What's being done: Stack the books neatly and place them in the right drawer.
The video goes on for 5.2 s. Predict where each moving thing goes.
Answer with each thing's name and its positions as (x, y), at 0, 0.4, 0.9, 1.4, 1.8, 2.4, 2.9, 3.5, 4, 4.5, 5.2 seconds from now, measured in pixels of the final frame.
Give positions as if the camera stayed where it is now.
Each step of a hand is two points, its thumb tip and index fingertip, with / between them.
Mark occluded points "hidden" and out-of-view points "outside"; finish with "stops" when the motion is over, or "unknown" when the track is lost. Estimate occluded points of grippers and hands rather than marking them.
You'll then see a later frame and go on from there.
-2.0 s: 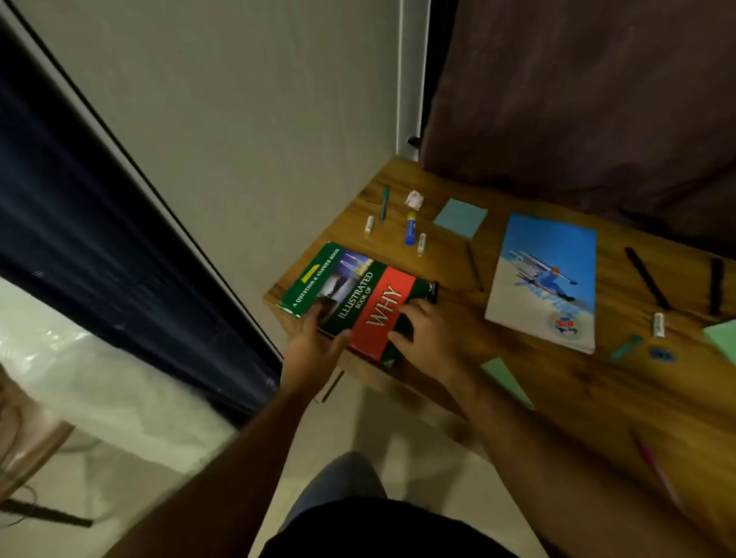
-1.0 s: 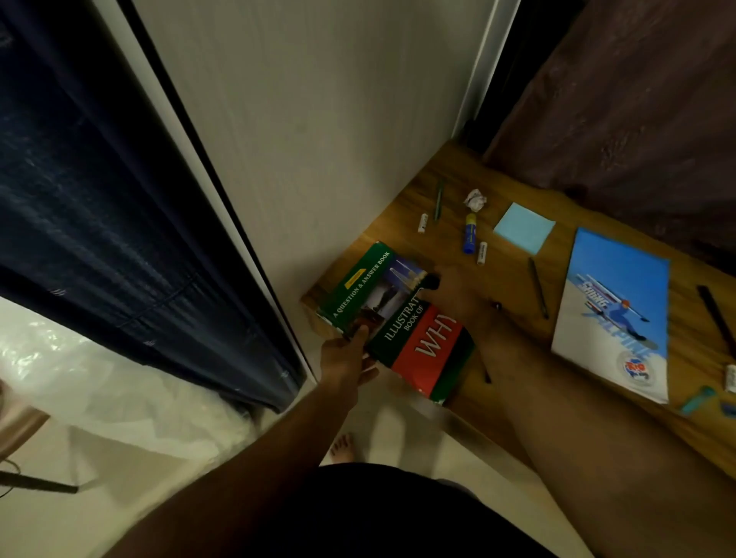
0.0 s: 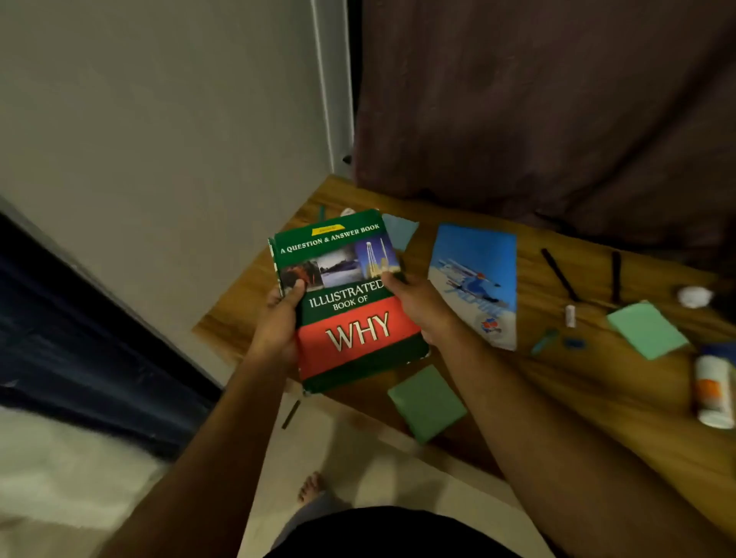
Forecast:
green and red WHY book: (347, 299) (459, 317) (481, 302) (474, 269) (472, 269) (471, 267) (472, 261) (554, 275) outside outside outside
blue and white notebook: (475, 283) (475, 283) (475, 283) (475, 283) (475, 283) (465, 332) (463, 329) (516, 354) (686, 488) outside outside
left hand: (309, 287)/(305, 286) (425, 281)/(422, 289) (446, 287)/(445, 289) (443, 257)/(439, 258) (442, 259)/(438, 262) (443, 256)/(439, 258) (451, 247)/(449, 244) (525, 248)/(526, 229) outside outside outside
right hand: (382, 273)/(377, 281) (498, 306)/(495, 310) (522, 296)/(521, 296) (507, 265)/(506, 268) (508, 261)/(507, 267) (501, 270)/(499, 264) (495, 274)/(499, 265) (589, 290)/(592, 299) outside outside outside

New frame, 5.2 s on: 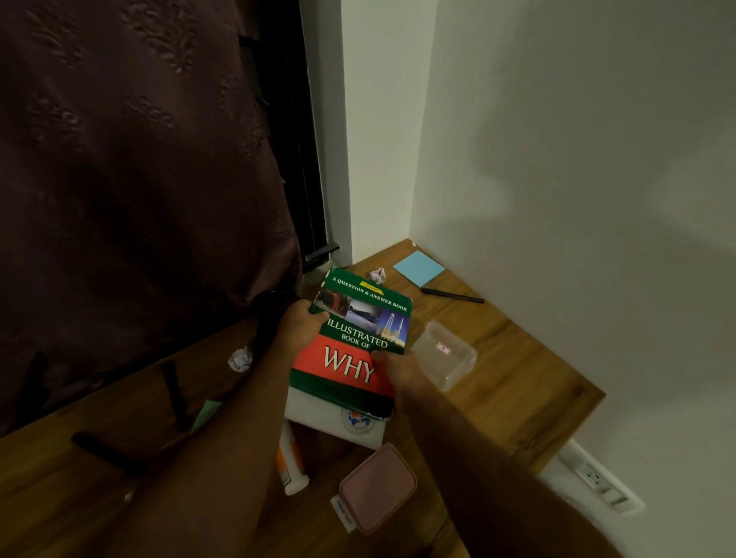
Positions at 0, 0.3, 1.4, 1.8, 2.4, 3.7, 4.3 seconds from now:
green and red WHY book: (353, 341) (359, 337) (365, 346) (362, 346) (354, 310) (353, 332) (355, 336)
blue and white notebook: (336, 418) (342, 408) (357, 418) (359, 423) (345, 393) (342, 257) (351, 270)
left hand: (324, 314)/(325, 316) (333, 310)/(332, 313) (341, 323)/(327, 328) (348, 314)/(330, 332) (331, 283)/(329, 279) (326, 338)/(302, 314) (328, 354)/(301, 330)
right hand: (368, 353)/(375, 354) (375, 342)/(392, 342) (381, 347)/(393, 345) (372, 345)/(392, 345) (382, 315)/(393, 308) (379, 325)/(384, 299) (381, 336)/(388, 314)

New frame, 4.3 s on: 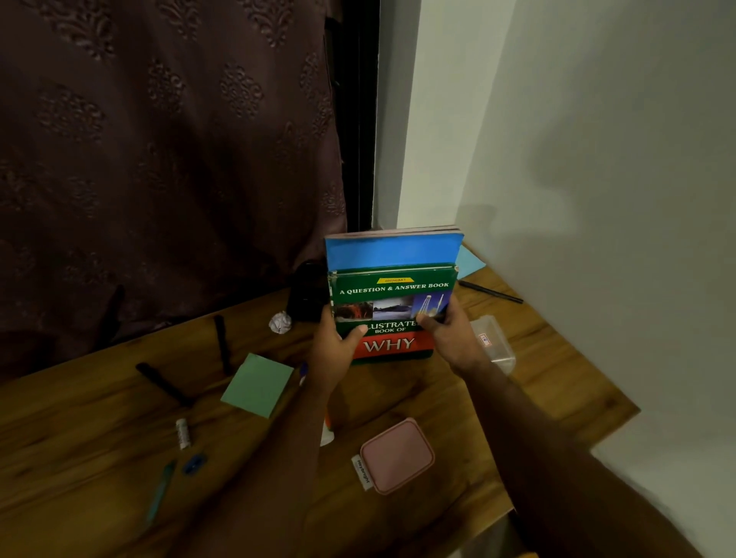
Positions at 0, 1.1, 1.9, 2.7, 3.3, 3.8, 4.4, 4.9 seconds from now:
green and red WHY book: (391, 314) (574, 395) (537, 454) (542, 446) stops
blue and white notebook: (394, 251) (614, 299) (590, 397) (595, 397) stops
left hand: (365, 324)/(342, 300) (571, 379)/(558, 352) (519, 418)/(512, 402) (519, 419)/(514, 431) outside unknown
right hand: (418, 314)/(426, 296) (633, 414)/(630, 401) (569, 473)/(567, 475) (630, 468)/(558, 475) (576, 483)/(528, 508) unknown

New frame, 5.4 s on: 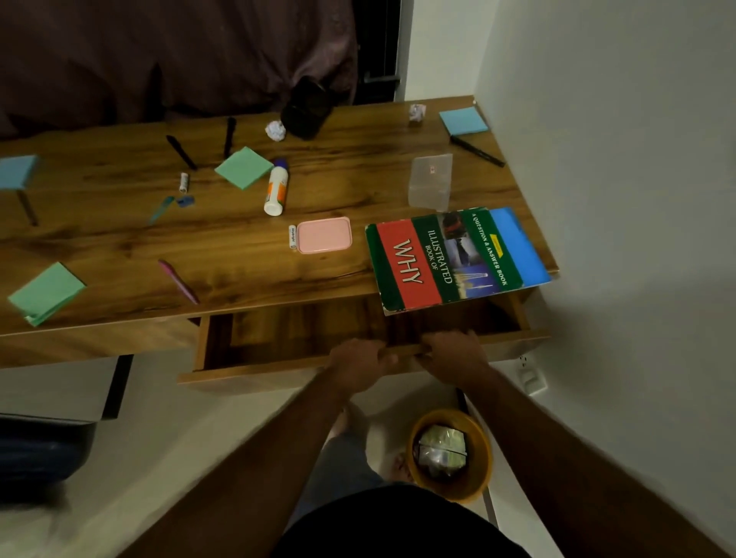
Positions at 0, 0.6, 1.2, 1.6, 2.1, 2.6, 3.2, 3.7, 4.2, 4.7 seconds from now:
green and red WHY book: (443, 259) (443, 259) (443, 259) (448, 263) (449, 303) (459, 355) (450, 402) (431, 359) (446, 347) (448, 352)
blue and white notebook: (521, 246) (521, 246) (521, 246) (522, 247) (524, 260) (512, 281) (470, 334) (438, 426) hidden hidden
wooden desk drawer: (363, 343) (365, 367) (341, 375) stops
left hand: (396, 353)/(383, 358) (404, 421)/(387, 411) (407, 322)/(395, 331) (406, 237)/(397, 225) (424, 243)/(417, 248) (428, 316)/(427, 332) (398, 373)/(404, 390) (383, 350)/(391, 364) (407, 335)/(408, 343) (413, 358)/(407, 348)
right hand: (415, 356)/(422, 350) (438, 418)/(435, 393) (441, 302)/(432, 315) (439, 281)/(435, 287) (470, 317)/(470, 315) (503, 366)/(500, 349) (480, 420)/(482, 403) (450, 351)/(459, 357) (471, 328)/(475, 329) (474, 333)/(489, 330)

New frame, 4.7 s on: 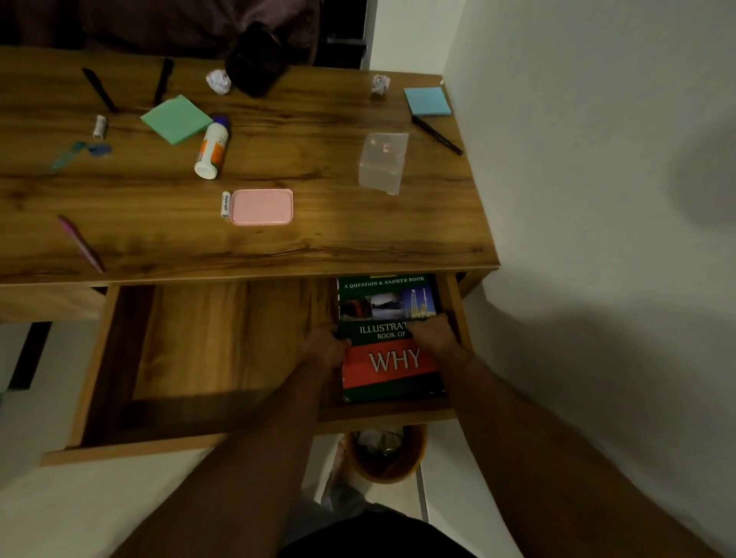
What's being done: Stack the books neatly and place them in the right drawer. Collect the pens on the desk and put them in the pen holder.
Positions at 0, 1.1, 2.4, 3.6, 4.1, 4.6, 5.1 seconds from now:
green and red WHY book: (389, 338) (392, 336) (384, 297) (384, 297) (384, 297) hidden hidden
wooden desk drawer: (270, 359) (270, 359) (295, 369) (308, 319) (312, 299) (309, 289) (309, 289)
left hand: (348, 343)/(344, 333) (348, 339)/(346, 340) (183, 463)/(208, 465) (186, 339)/(224, 338) (198, 288)/(228, 294) (240, 267)/(249, 281) (231, 209)/(249, 225)
right hand: (411, 322)/(427, 320) (399, 347)/(403, 337) (315, 441)/(313, 443) (374, 313)/(357, 327) (377, 268)/(356, 289) (339, 263)/(331, 284) (269, 211)/(269, 222)

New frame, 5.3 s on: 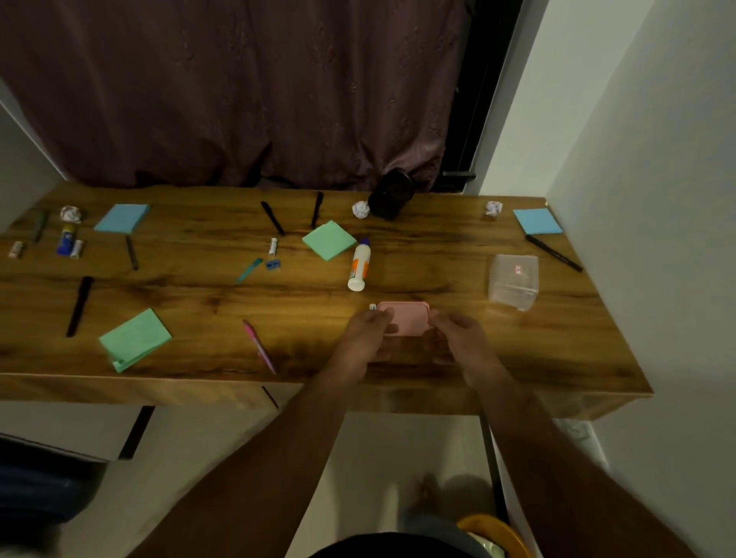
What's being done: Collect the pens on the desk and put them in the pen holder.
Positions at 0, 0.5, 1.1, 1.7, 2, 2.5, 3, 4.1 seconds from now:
small white eraser: (373, 307) (373, 307) (371, 317) (373, 314) (367, 315) (333, 297) (282, 302) (352, 304)
left hand: (390, 308)/(392, 314) (352, 294)/(350, 298) (368, 304)/(358, 302) (373, 306)/(368, 304) (369, 303)/(365, 307) (310, 279)/(335, 282) (255, 277)/(286, 287) (356, 305)/(350, 301)
right hand: (433, 311)/(428, 320) (403, 273)/(402, 278) (387, 283)/(384, 284) (386, 280)/(385, 284) (382, 282)/(380, 284) (357, 279)/(351, 278) (301, 280)/(298, 282) (390, 284)/(391, 284)

